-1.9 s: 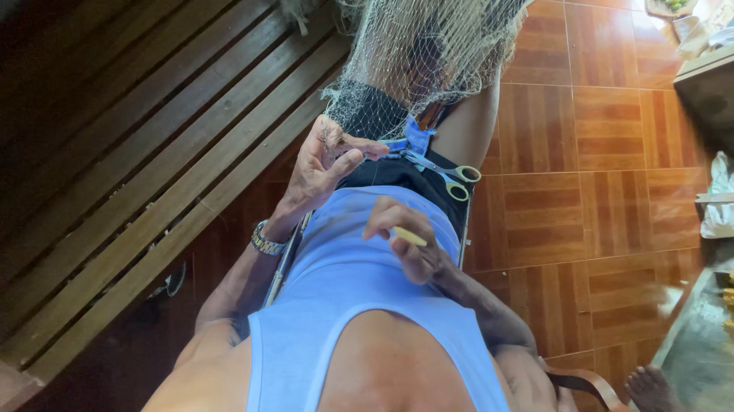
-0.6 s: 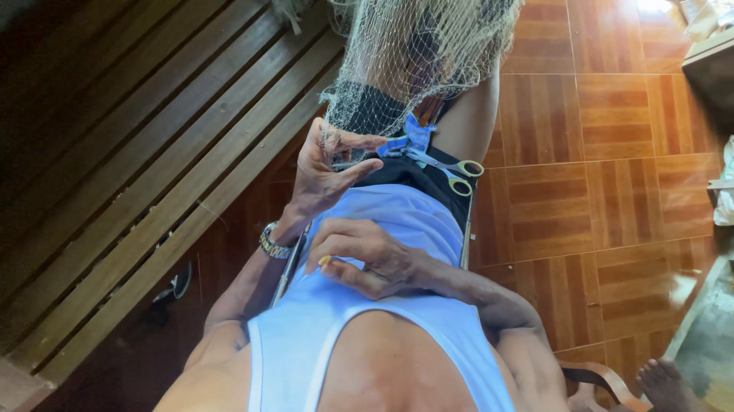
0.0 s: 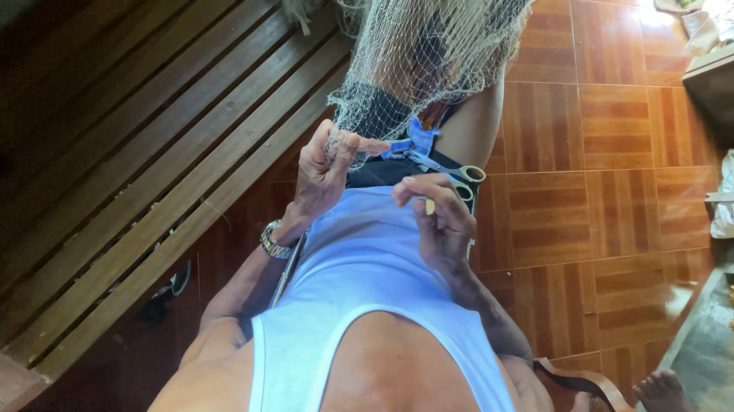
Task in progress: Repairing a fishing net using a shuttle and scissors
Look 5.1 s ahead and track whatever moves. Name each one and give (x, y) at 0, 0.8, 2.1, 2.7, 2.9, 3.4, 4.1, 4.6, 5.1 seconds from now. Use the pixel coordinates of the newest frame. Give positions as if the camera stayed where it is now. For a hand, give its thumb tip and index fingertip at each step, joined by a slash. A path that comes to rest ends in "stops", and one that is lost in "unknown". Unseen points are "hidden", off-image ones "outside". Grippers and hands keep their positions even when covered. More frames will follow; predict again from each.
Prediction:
yellow netting shuttle: (430, 207) (401, 159) (397, 167) (387, 163) (404, 159) (499, 157) (571, 146) (544, 179) (422, 202)
left hand: (361, 136)/(372, 151) (371, 142)/(362, 160) (364, 148)/(360, 162) (376, 168)/(360, 128) (380, 167)/(367, 169) (362, 160)/(366, 165) (369, 156)/(384, 163) (366, 152)/(352, 165) (360, 149)/(347, 165)
right hand: (415, 202)/(403, 180) (414, 166)/(405, 155) (412, 166)/(401, 161) (393, 163)/(393, 152) (405, 162)/(406, 153) (539, 170)/(541, 157) (617, 151)/(619, 138) (569, 188)/(576, 183) (412, 201)/(402, 197)

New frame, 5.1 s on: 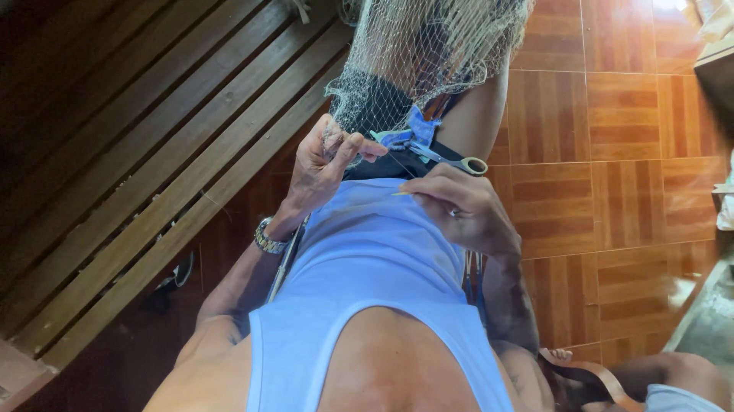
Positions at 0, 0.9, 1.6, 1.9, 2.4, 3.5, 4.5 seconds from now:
yellow netting shuttle: (422, 193) (394, 148) (363, 171) (383, 184) (389, 249) (412, 200) (380, 145)
white fishing net: (419, 51) (415, 54) (416, 54) (406, 54) (408, 47) (408, 46) (410, 39)
right hand: (411, 193)/(401, 188) (412, 151)/(395, 142) (371, 171)/(360, 165) (384, 201)/(378, 197) (402, 269)/(393, 258) (408, 203)/(399, 185) (397, 146)/(380, 143)

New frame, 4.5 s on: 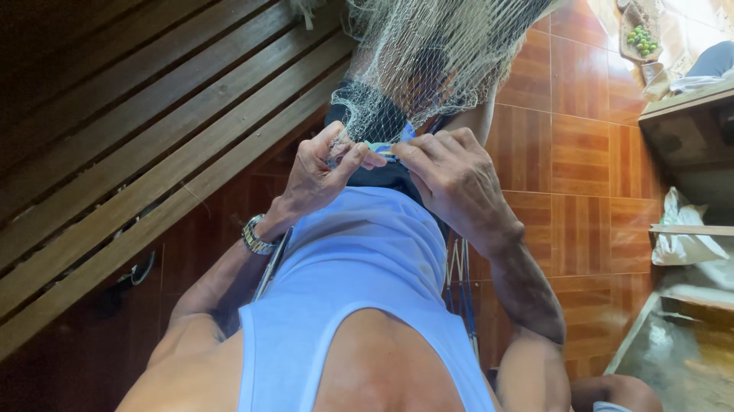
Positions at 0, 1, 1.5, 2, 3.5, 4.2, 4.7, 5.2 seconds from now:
yellow netting shuttle: (391, 152) (384, 173) (409, 201) (475, 231) (415, 203) (420, 194) (407, 193) (400, 196)
left hand: (369, 145)/(364, 165) (365, 151)/(354, 165) (372, 152)/(365, 171) (363, 144)/(347, 169) (378, 158)/(347, 168) (381, 158)/(354, 165) (380, 161)/(362, 166) (383, 160)/(355, 162)
right hand: (407, 155)/(392, 150) (376, 177)/(370, 157) (406, 225)/(383, 196) (509, 241)/(470, 213) (405, 204)/(386, 196) (413, 197)/(389, 185) (399, 196)/(378, 179) (390, 197)/(375, 170)

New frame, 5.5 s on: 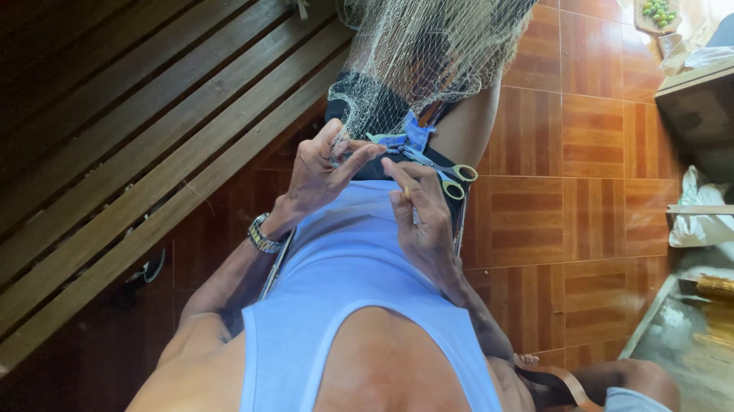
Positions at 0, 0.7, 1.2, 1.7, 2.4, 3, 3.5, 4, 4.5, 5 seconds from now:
yellow netting shuttle: (407, 192) (450, 208) (404, 203) (363, 242) (336, 228) (395, 199) (414, 164) (397, 164) (396, 163) (388, 167)
white fishing net: (419, 54) (428, 47) (429, 54) (434, 49) (443, 47) (435, 51) (439, 50) (434, 53) stops
left hand: (374, 149)/(345, 161) (370, 135)/(363, 147) (366, 137)/(368, 147) (383, 163)/(360, 152) (394, 169)/(378, 154) (380, 147)/(356, 155) (383, 147)/(360, 157) (381, 148)/(370, 156) (380, 148)/(369, 160) (382, 156)/(375, 161)
right hand: (398, 191)/(386, 156) (452, 209)/(426, 177) (394, 204)/(363, 193) (350, 247)/(317, 236) (309, 249)/(295, 238) (398, 210)/(376, 181) (417, 171)/(406, 149) (402, 172)/(397, 151) (400, 170)/(395, 150) (386, 174)/(390, 155)

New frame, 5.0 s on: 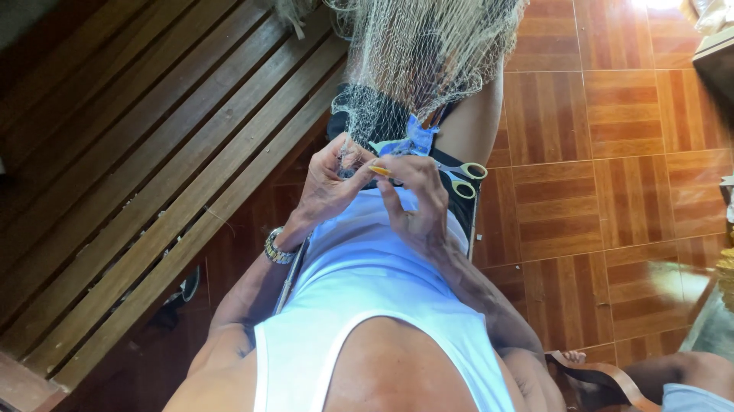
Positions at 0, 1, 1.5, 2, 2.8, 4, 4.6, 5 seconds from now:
yellow netting shuttle: (382, 172) (435, 151) (468, 150) (493, 123) (483, 79) (425, 170) (419, 184) (429, 172)
left hand: (378, 161)/(372, 166) (361, 151)/(363, 161) (351, 150)/(350, 163) (352, 152)/(355, 165) (356, 154)/(357, 166) (336, 144)/(342, 163) (339, 144)/(349, 158) (334, 144)/(346, 156)
right hand: (381, 178)/(382, 160) (450, 161)/(458, 155) (496, 158)/(500, 150) (526, 128)/(536, 118) (511, 68)/(522, 67) (422, 180)/(417, 171) (402, 178)/(395, 166) (424, 177)/(403, 171)

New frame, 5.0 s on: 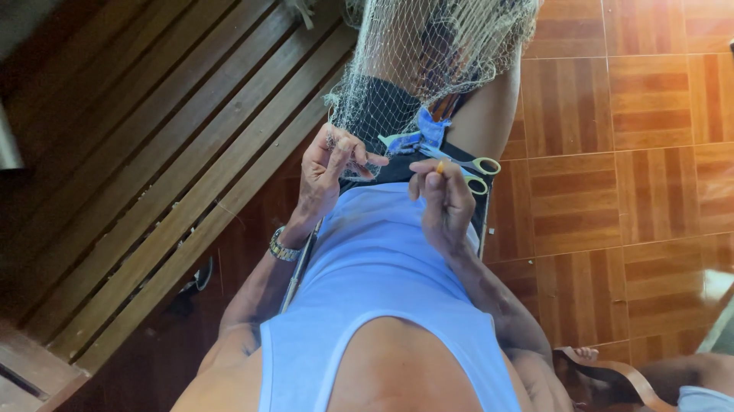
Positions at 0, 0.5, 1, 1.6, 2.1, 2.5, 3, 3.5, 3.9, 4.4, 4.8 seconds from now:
yellow netting shuttle: (440, 169) (450, 171) (381, 203) (384, 201) (385, 206) (390, 202) (413, 195) (421, 196) stops
white fishing net: (424, 54) (422, 56) (421, 51) (420, 53) (415, 60) (411, 60) (414, 58) (414, 58) (411, 56) (405, 63) (400, 60)
left hand: (343, 140)/(355, 153) (345, 141)/(352, 151) (353, 138)/(354, 149) (352, 136)/(357, 146) (349, 135)/(351, 145) (347, 133)/(349, 143) (345, 129)/(346, 140) (347, 130)/(349, 141) (346, 131)/(346, 142) (344, 131)/(343, 142) (328, 124)/(331, 134)
right hand: (435, 175)/(414, 167) (446, 177)/(423, 166) (378, 200)/(379, 199) (377, 203)/(373, 200) (380, 202)/(374, 200) (393, 197)/(381, 191) (418, 192)/(407, 178) (426, 190)/(419, 175) (436, 191)/(429, 177) (492, 169)/(488, 153) (471, 175)/(466, 166)

